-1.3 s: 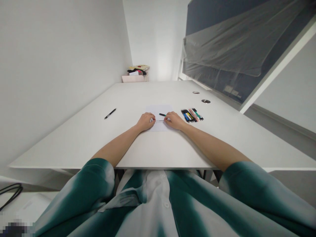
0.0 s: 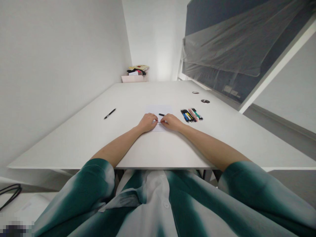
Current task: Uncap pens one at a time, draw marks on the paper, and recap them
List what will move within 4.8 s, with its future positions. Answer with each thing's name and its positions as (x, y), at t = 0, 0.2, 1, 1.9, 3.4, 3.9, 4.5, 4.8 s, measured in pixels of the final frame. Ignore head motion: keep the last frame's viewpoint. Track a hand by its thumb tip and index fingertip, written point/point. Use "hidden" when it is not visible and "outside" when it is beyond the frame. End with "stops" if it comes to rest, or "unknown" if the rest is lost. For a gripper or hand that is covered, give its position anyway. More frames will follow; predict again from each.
thin ink refill: (159, 122) (160, 121) (160, 120) (160, 121) (156, 119) (153, 117) stops
left hand: (157, 122)/(158, 123) (155, 122)/(157, 119) (154, 122)/(156, 120) (155, 122)/(158, 122) (151, 120)/(153, 120) (149, 118)/(149, 119) (147, 117)/(147, 118) (151, 119)/(152, 120)
right hand: (163, 123)/(160, 124) (163, 122)/(161, 123) (164, 121)/(162, 122) (164, 122)/(162, 122) (169, 115)/(167, 115) (171, 116)/(168, 116) (169, 117)/(167, 117) (166, 120)/(163, 119)

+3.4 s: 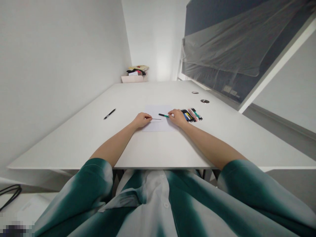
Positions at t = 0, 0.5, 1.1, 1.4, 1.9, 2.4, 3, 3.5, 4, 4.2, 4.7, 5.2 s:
right hand: (169, 115)/(167, 115) (171, 116)/(168, 116) (169, 117)/(167, 117) (165, 120)/(163, 119) stops

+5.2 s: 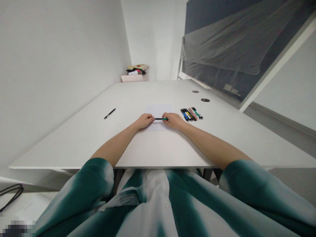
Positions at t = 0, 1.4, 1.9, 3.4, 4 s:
green pen with black grip: (162, 119) (162, 119) (161, 117) (163, 113) (169, 112)
left hand: (154, 119)/(154, 122) (154, 121)/(155, 121) (151, 118)/(152, 118) (153, 119)/(154, 118) (158, 119)/(159, 118)
right hand: (164, 121)/(162, 118) (163, 120)/(161, 120) (164, 118)/(165, 117) (172, 109)/(165, 111) (161, 116)/(161, 116)

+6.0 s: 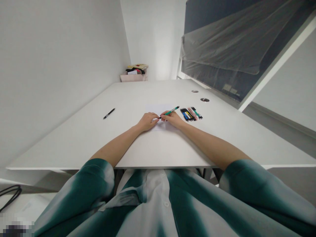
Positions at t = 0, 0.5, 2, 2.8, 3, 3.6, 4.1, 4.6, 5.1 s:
green pen with black grip: (169, 113) (163, 113) (162, 119) (181, 112) (181, 112) (180, 111) (182, 113) stops
left hand: (159, 120)/(160, 120) (153, 118)/(154, 119) (151, 115)/(153, 113) (149, 115)/(149, 110) (149, 116)/(150, 113) (150, 120)/(151, 119) unknown
right hand: (160, 116)/(161, 117) (172, 106)/(164, 111) (163, 122)/(160, 119) (182, 115)/(182, 112) (182, 115)/(182, 112) (178, 113)/(179, 111) (167, 120)/(166, 119) stops

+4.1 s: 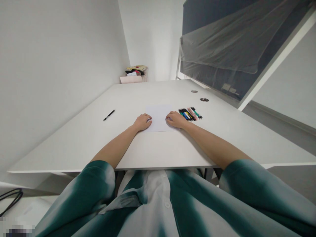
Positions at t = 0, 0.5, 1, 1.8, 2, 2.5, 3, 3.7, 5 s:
black pen: (109, 115) (109, 115) (109, 115) (111, 114) (112, 114) (129, 109) (151, 111) (158, 114) (159, 113)
right hand: (167, 120)/(166, 119) (167, 120)/(166, 119) (167, 120)/(166, 119) (168, 117)/(167, 118) (168, 117)/(167, 118) (168, 117)/(167, 118) (163, 118)/(162, 117) (166, 116)/(165, 116) (168, 115)/(170, 113)

